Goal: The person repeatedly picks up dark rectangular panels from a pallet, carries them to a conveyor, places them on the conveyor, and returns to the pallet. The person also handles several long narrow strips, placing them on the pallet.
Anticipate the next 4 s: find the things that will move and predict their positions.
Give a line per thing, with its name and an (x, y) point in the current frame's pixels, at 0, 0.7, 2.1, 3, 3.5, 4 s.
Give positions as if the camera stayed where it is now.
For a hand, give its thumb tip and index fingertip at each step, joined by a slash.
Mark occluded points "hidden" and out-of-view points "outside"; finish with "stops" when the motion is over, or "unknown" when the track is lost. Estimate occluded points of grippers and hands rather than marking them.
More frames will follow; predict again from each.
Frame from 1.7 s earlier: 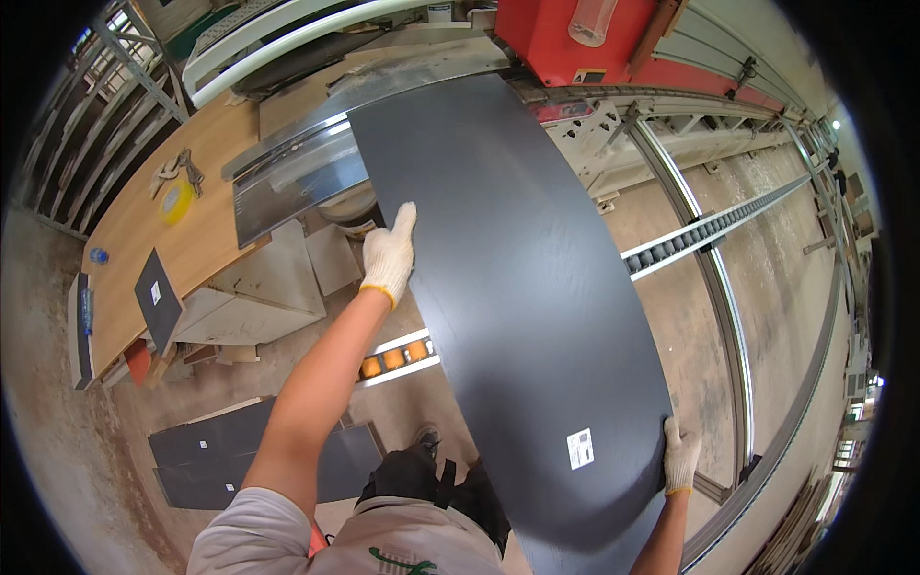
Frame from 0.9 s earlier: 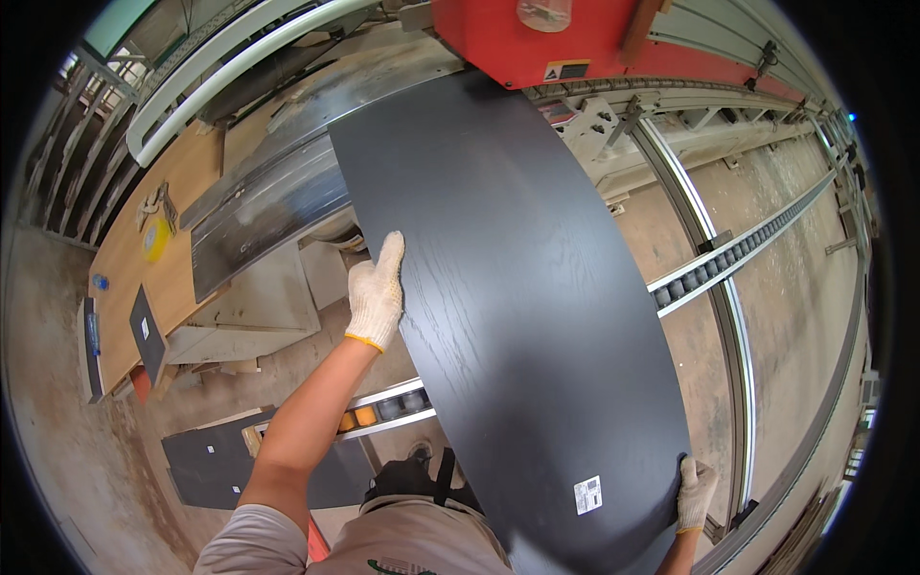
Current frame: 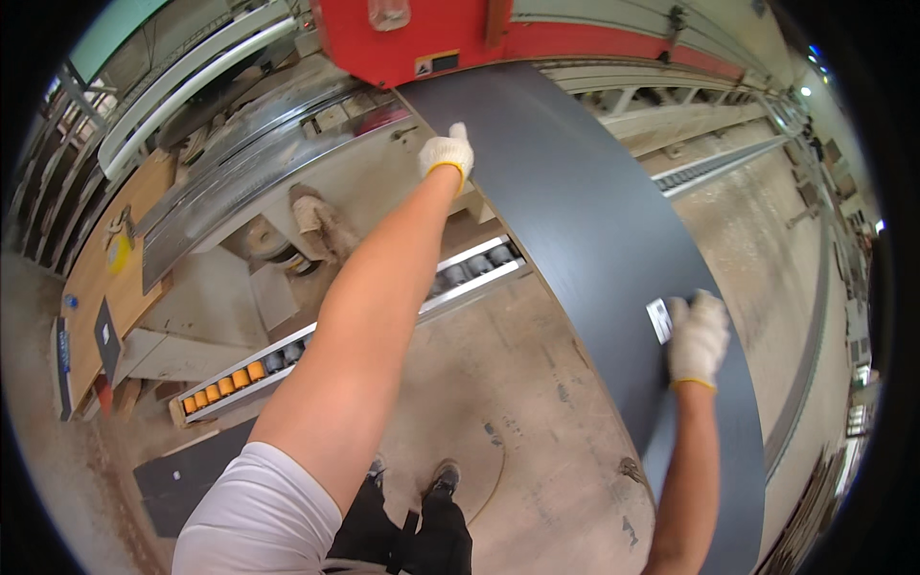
large dark panel: (611, 273) (775, 161) stops
large dark panel: (201, 496) (201, 496) (215, 533) hidden hidden hidden
left hand: (461, 121)/(444, 147) outside (281, 563)/(293, 572) outside outside outside
right hand: (683, 301)/(698, 301) (400, 533)/(409, 523) (391, 504)/(397, 493) outside outside outside

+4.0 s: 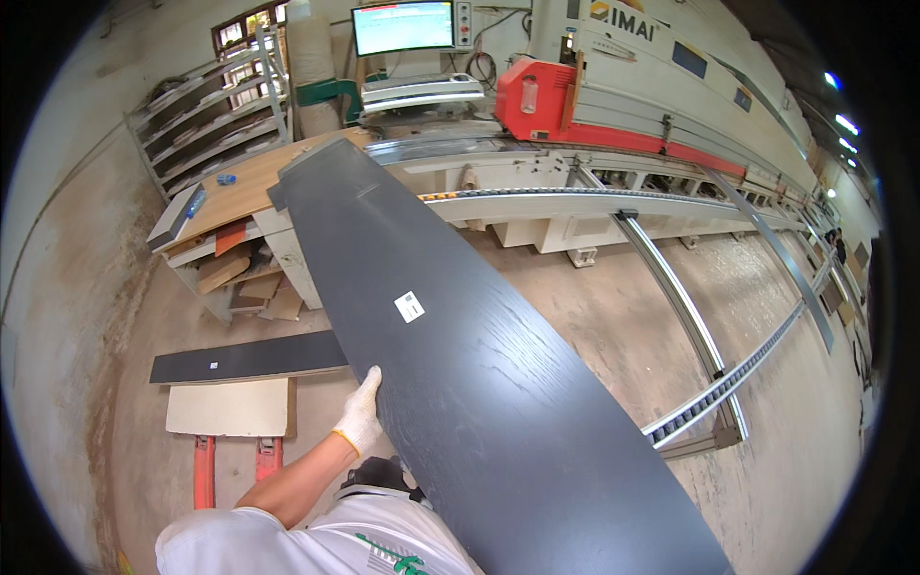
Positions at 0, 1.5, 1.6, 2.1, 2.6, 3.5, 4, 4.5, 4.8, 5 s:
large dark panel: (474, 374) (505, 230) stops
yellow air blow gun with hose: hidden hidden hidden (403, 533) (403, 533) (386, 491) (340, 294) (408, 201) (380, 172) (366, 174)
left hand: (377, 366)/(392, 367) (461, 319)/(436, 339) (455, 317)/(432, 337) (380, 337)/(370, 332) (369, 388)/(360, 374) (351, 502)/(354, 485) (323, 313)/(317, 301) (343, 239)/(333, 245) (397, 243)/(394, 252) (384, 234)/(379, 242)
right hand: outside (518, 427)/(526, 427) (467, 403)/(470, 403) (402, 503)/(395, 507) (373, 534)/(369, 536) (398, 493)/(411, 491) (354, 337)/(360, 310) (411, 233)/(415, 244) (384, 203)/(392, 206) (366, 208)/(381, 191)

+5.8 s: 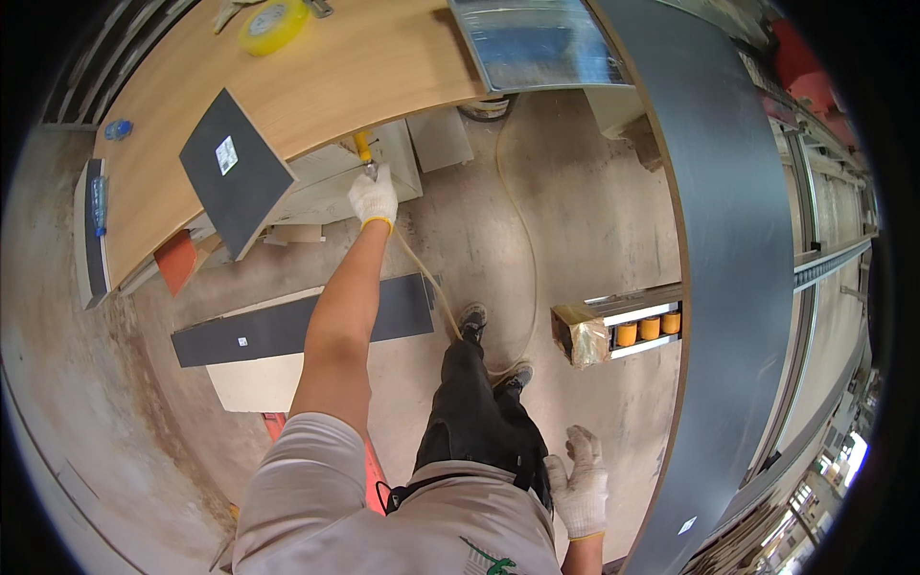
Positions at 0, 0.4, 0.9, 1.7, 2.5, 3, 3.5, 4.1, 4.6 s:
large dark panel: (733, 252) (733, 252) (691, 308) (741, 291) (796, 350) (817, 354) (828, 343) (858, 361) hidden
left hand: (384, 162)/(378, 183) (444, 233)/(420, 240) (673, 151)/(630, 180) (703, 140)/(681, 171) (733, 133)/(710, 144) (767, 131)/(749, 140) (813, 169)/(785, 147) (596, 477)/(576, 480) (460, 466)/(452, 473)
right hand: (551, 458)/(572, 430) (601, 480)/(622, 455) (755, 433)/(748, 433) (771, 413)/(759, 435) (794, 389)/(779, 407) (818, 361)/(806, 377) (802, 348)/(807, 339) (670, 444)/(671, 436) (553, 342)/(556, 337)

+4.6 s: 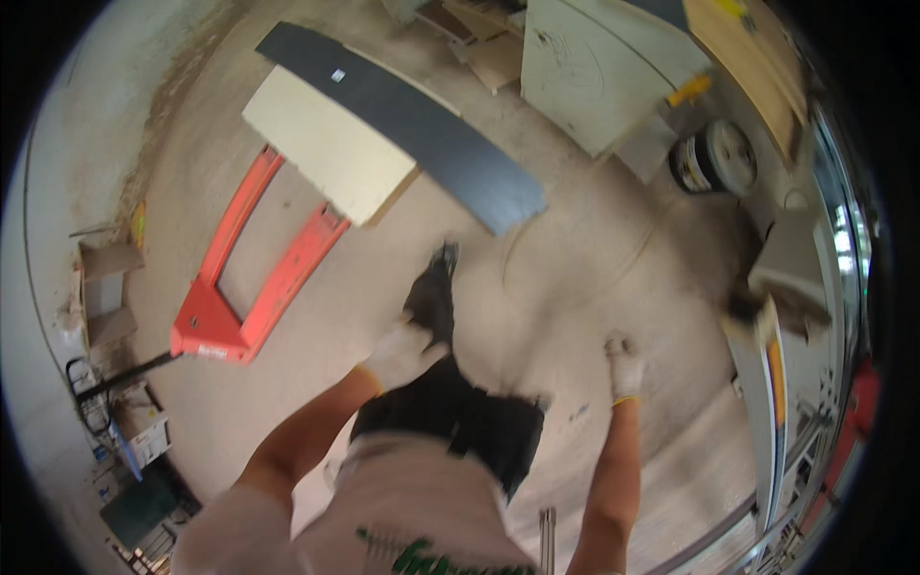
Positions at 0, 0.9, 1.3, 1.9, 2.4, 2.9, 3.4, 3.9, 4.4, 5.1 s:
long dark panel, medium width: (402, 118) (393, 123) (383, 168) (331, 367) outside outside outside (746, 557) (807, 505) (821, 481)
left hand: (442, 354)/(419, 352) (357, 294)/(343, 312) (354, 173)/(358, 196) (281, 266)/(322, 251) (420, 547)/(486, 538) outside/(532, 570) outside/(556, 566) (818, 369)/(794, 334) (828, 359)/(805, 358) (827, 383)/(806, 384)
right hand: (609, 340)/(607, 341) (519, 274)/(528, 270) (583, 454)/(584, 457) outside outside outside outside (649, 566)/(632, 567) (669, 555)/(647, 568) (675, 563)/(655, 574)

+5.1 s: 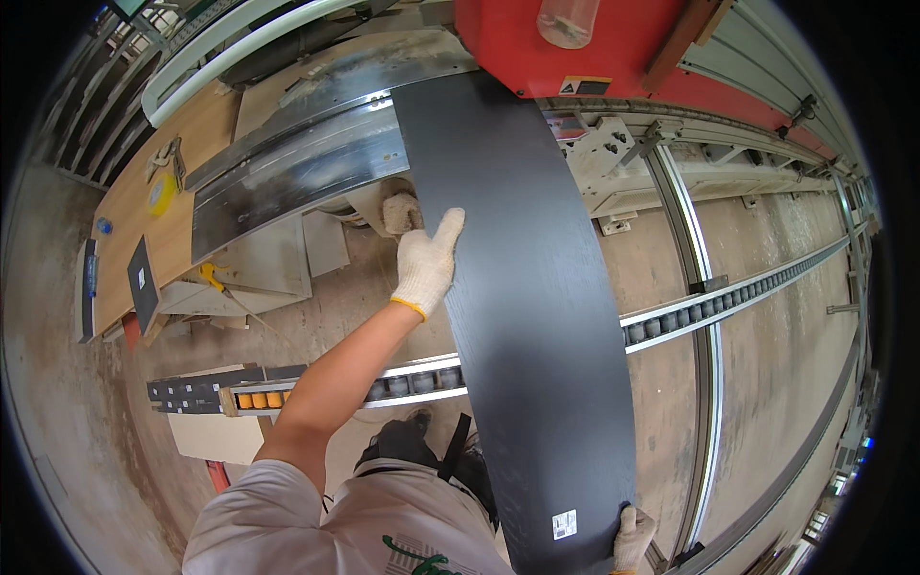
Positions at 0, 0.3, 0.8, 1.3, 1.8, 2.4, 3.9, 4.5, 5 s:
long dark panel, medium width: (535, 323) (607, 323) (695, 367) (678, 370) hidden hidden hidden hidden hidden
bunch of narrow dark strips: hidden hidden hidden hidden (221, 437) (236, 411) (200, 479) (200, 451) (209, 444)
left hand: (461, 209)/(446, 258) (519, 195)/(500, 241) (622, 168)/(600, 196) (456, 511)/(454, 510) (296, 469)/(301, 473) (274, 498)/(278, 505) (217, 484)/(221, 482) (216, 452)/(221, 446) (211, 445)/(214, 441)
right hand: (629, 504)/(625, 526) (664, 485)/(658, 506) (731, 436)/(738, 436) (452, 503)/(451, 485) (354, 441)/(347, 415) (307, 405)/(295, 388) (203, 413)/(199, 406) (231, 440)/(229, 435) (240, 432)/(231, 424)

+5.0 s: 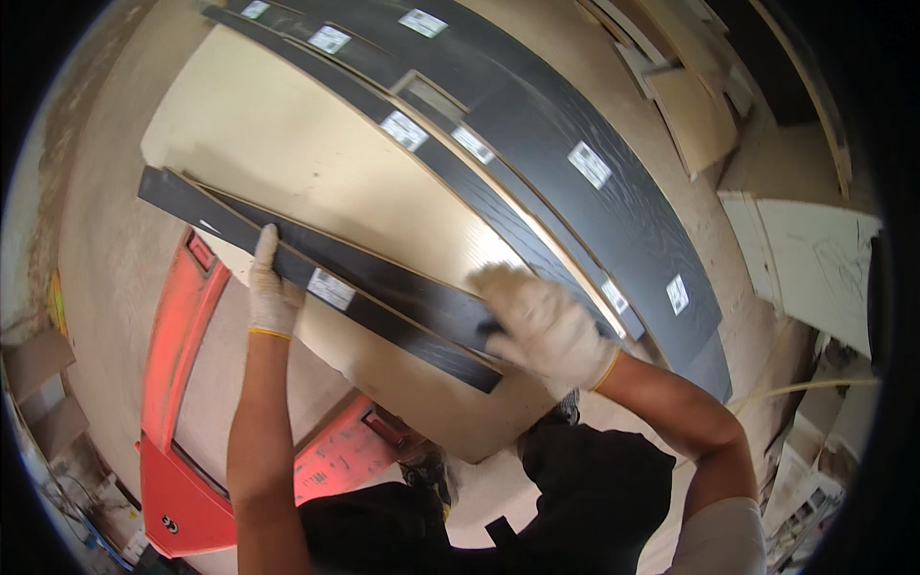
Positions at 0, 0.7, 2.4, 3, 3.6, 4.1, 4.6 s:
bunch of narrow dark strips: (331, 280) (331, 301) (339, 276) (334, 296) (324, 278) (331, 260) (317, 276)
small dark rectangular panel: (575, 168) (575, 168) (575, 168) (563, 163) (743, 224) hidden hidden
left hand: (272, 227)/(282, 216) (265, 226)/(274, 220) (311, 224)/(326, 200) (288, 227)/(300, 226) (292, 236)/(312, 226) (302, 212)/(330, 199) (309, 236)/(320, 231)
right hand: (499, 342)/(497, 293) (621, 297)/(676, 241) unknown

